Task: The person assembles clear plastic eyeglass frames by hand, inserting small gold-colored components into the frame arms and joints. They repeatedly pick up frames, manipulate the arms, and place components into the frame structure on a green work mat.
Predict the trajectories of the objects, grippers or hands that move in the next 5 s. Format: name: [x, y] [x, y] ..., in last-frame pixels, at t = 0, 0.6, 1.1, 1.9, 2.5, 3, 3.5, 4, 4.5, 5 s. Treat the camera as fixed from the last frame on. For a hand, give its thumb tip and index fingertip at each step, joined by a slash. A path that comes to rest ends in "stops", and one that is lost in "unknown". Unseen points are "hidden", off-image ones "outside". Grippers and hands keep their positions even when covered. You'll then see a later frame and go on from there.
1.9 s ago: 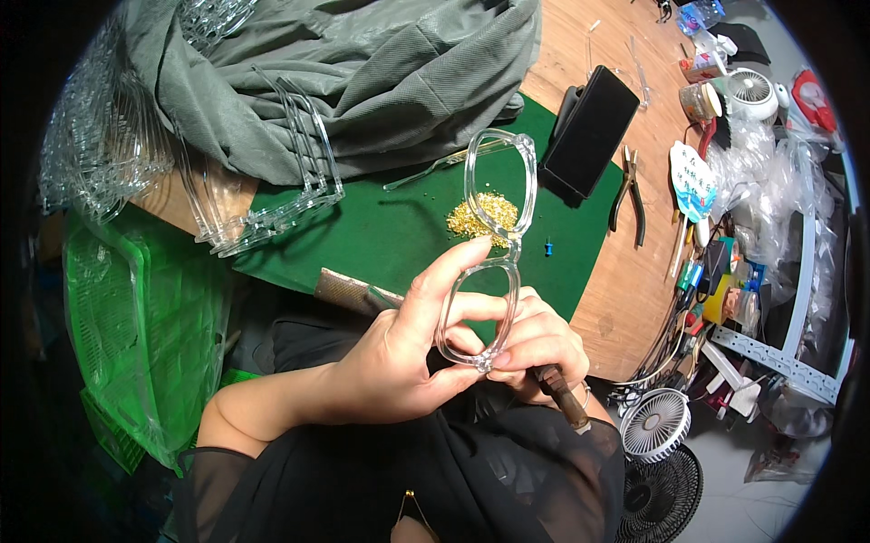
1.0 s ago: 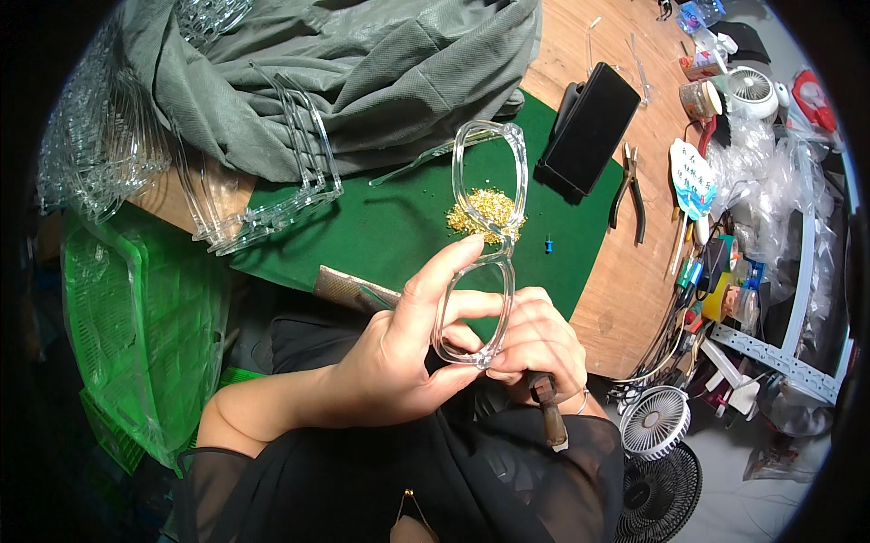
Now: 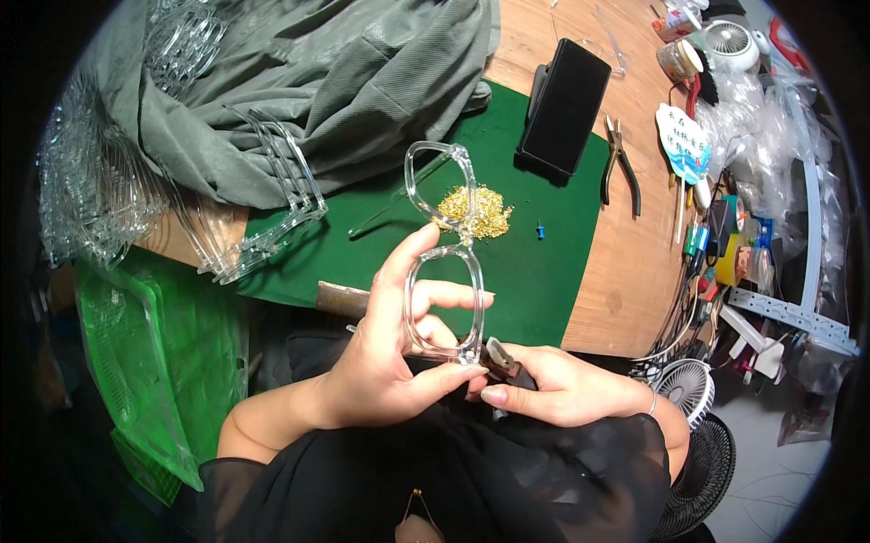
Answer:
clear plastic eyeglass frame: [465, 242] [462, 239] [449, 219] [434, 267] [419, 268] [420, 303] [445, 208] [503, 277] [521, 323] [514, 299]
rusty flat-jaw pliers: [511, 371] [505, 363] [527, 364] [491, 381] [483, 376] [486, 379] [508, 387] [505, 358] [502, 371] [494, 364]
left hand: [468, 371]/[425, 221] [462, 360]/[427, 233] [465, 348]/[413, 216] [463, 333]/[464, 303] [459, 342]/[454, 308] [442, 355]/[451, 297] [464, 327]/[416, 219] [490, 393]/[472, 265] [504, 394]/[508, 332] [495, 387]/[488, 286]
right hand: [482, 394]/[477, 391] [471, 381]/[495, 362] [505, 380]/[496, 393] [483, 390]/[466, 423] [476, 384]/[461, 422] [483, 373]/[472, 426] [494, 399]/[475, 417] [498, 359]/[496, 331] [493, 355]/[503, 338] [486, 351]/[492, 335]

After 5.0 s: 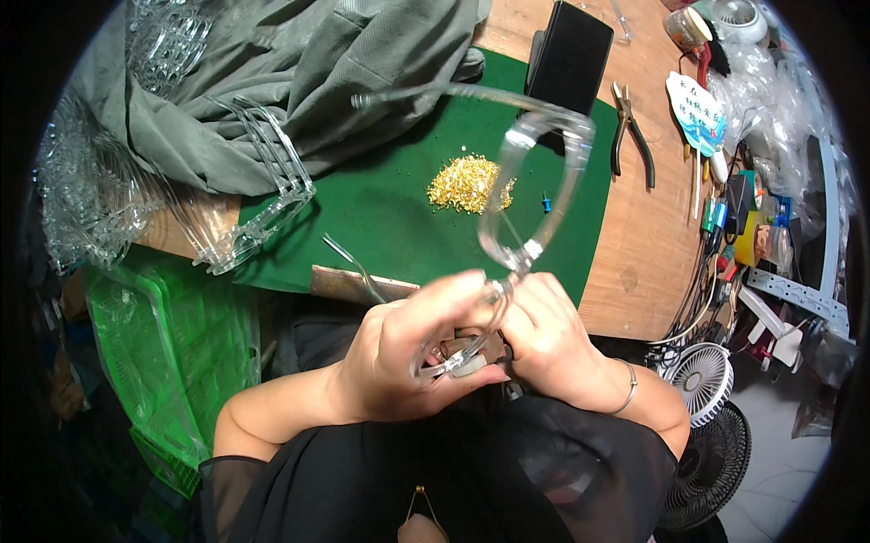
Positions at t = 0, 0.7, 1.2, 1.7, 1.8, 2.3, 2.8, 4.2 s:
clear plastic eyeglass frame: [511, 278] [477, 213] [490, 210] [408, 183] [414, 184] [431, 185] [477, 207] [503, 220]
rusty flat-jaw pliers: [496, 350] [522, 354] [516, 345] [528, 238] [478, 224] [498, 226] [568, 339] [557, 366]
left hand: [495, 377]/[474, 264] [476, 350]/[423, 191] [485, 345]/[421, 194] [415, 346]/[327, 176] [408, 329]/[327, 184] [448, 337]/[363, 179] [476, 348]/[421, 214] [478, 357]/[436, 218]
right hand: [488, 336]/[493, 319] [493, 385]/[492, 370] [482, 366]/[509, 343] [503, 261]/[512, 238] [480, 240]/[486, 220] [480, 242]/[484, 227] [482, 338]/[498, 322] [476, 350]/[493, 340]

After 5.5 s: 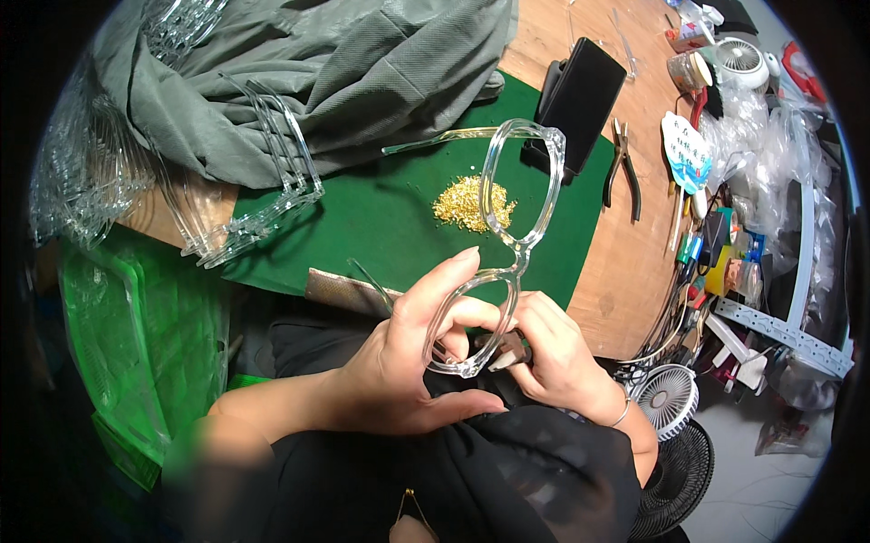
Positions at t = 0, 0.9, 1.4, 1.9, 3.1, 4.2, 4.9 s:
clear plastic eyeglass frame: [519, 263] [520, 282] [477, 202] [475, 203] [488, 225] [488, 188] [426, 231]
rusty flat-jaw pliers: [517, 348] [497, 351] [507, 296] [514, 339] [510, 362] [526, 280] [489, 385]
left hand: [484, 409]/[462, 244] [488, 391]/[476, 272] [488, 352]/[428, 182] [473, 345]/[427, 186] [491, 359]/[439, 204] [485, 342]/[419, 165] [455, 320]/[465, 291]
right hand: [500, 346]/[500, 324] [479, 367]/[488, 332] [485, 317]/[482, 278] [487, 356]/[476, 339] [485, 393]/[492, 365] [499, 283]/[500, 270] [484, 417]/[436, 408]

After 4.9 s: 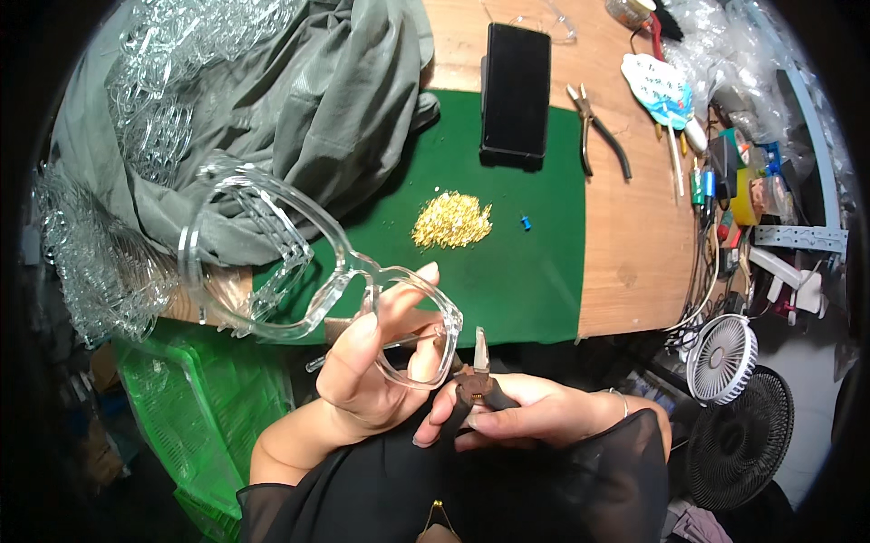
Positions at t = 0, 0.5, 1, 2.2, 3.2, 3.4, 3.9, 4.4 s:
clear plastic eyeglass frame: [360, 267] [361, 315] [376, 316] [367, 258] [440, 373] [446, 386] [453, 395] [449, 399]
rusty flat-jaw pliers: [476, 388] [456, 388] [453, 386] [471, 295] [556, 306] [553, 343] [549, 372] [553, 377]
left hand: [436, 334]/[363, 310] [409, 382]/[391, 277] [365, 354]/[427, 297] [413, 384]/[306, 265] [456, 384]/[458, 314] [471, 403]/[478, 329] [470, 415]/[484, 348] [471, 415]/[490, 355]
right hand: [470, 419]/[432, 417] [450, 413]/[418, 427] [444, 396]/[428, 429] [497, 301]/[478, 263] [481, 303]/[495, 289] [466, 344]/[485, 326] [473, 365]/[488, 340] [474, 366]/[491, 347]

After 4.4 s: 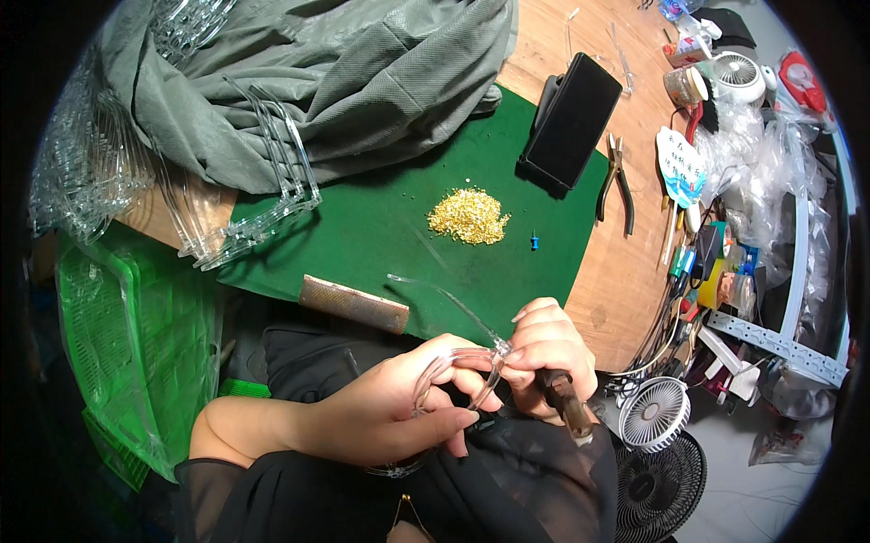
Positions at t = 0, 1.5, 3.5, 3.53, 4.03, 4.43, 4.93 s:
clear plastic eyeglass frame: [449, 398] [429, 377] [447, 386] [448, 387] [443, 393] stops
rusty flat-jaw pliers: [563, 396] [490, 360] [565, 365] [566, 371] [557, 386] stops
left hand: [474, 419]/[496, 363] [446, 386]/[451, 348] [469, 403]/[482, 343] [469, 406]/[484, 345] [464, 413]/[482, 353] stops
right hand: [485, 371]/[509, 356] [469, 376]/[491, 357] [484, 342]/[503, 332] [485, 345]/[503, 334] [479, 363]/[498, 345] stops

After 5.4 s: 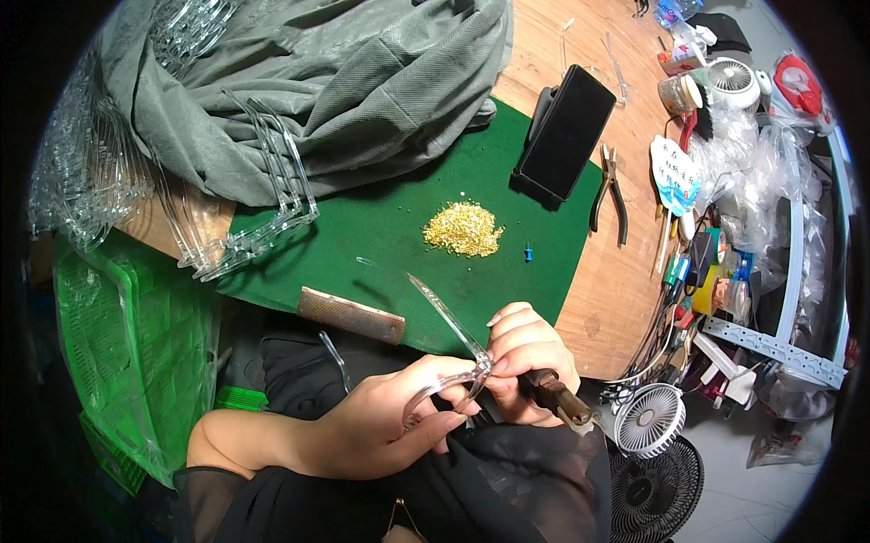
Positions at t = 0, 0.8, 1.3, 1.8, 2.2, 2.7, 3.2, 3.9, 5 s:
clear plastic eyeglass frame: [438, 405] [432, 405] [419, 404] [413, 406] [412, 410] [393, 397] [387, 404] [388, 401] [411, 396]
rusty flat-jaw pliers: [553, 395] [554, 378] [504, 369] [486, 382] [482, 390] [508, 324] [491, 317] [489, 304] [487, 360]
left hand: [451, 425]/[471, 370] [445, 429]/[468, 373] [435, 435]/[459, 387] [429, 428]/[452, 392] [407, 417]/[435, 401] [413, 410]/[443, 333] [390, 394]/[447, 323] [398, 386]/[450, 316] [416, 388]/[449, 366]
right hand: [471, 379]/[493, 362] [469, 391]/[490, 356] [492, 371]/[494, 348] [490, 389]/[490, 361] [491, 381]/[503, 376] [483, 347]/[492, 315] [474, 333]/[472, 302] [466, 316]/[472, 298] [492, 360]/[497, 340]

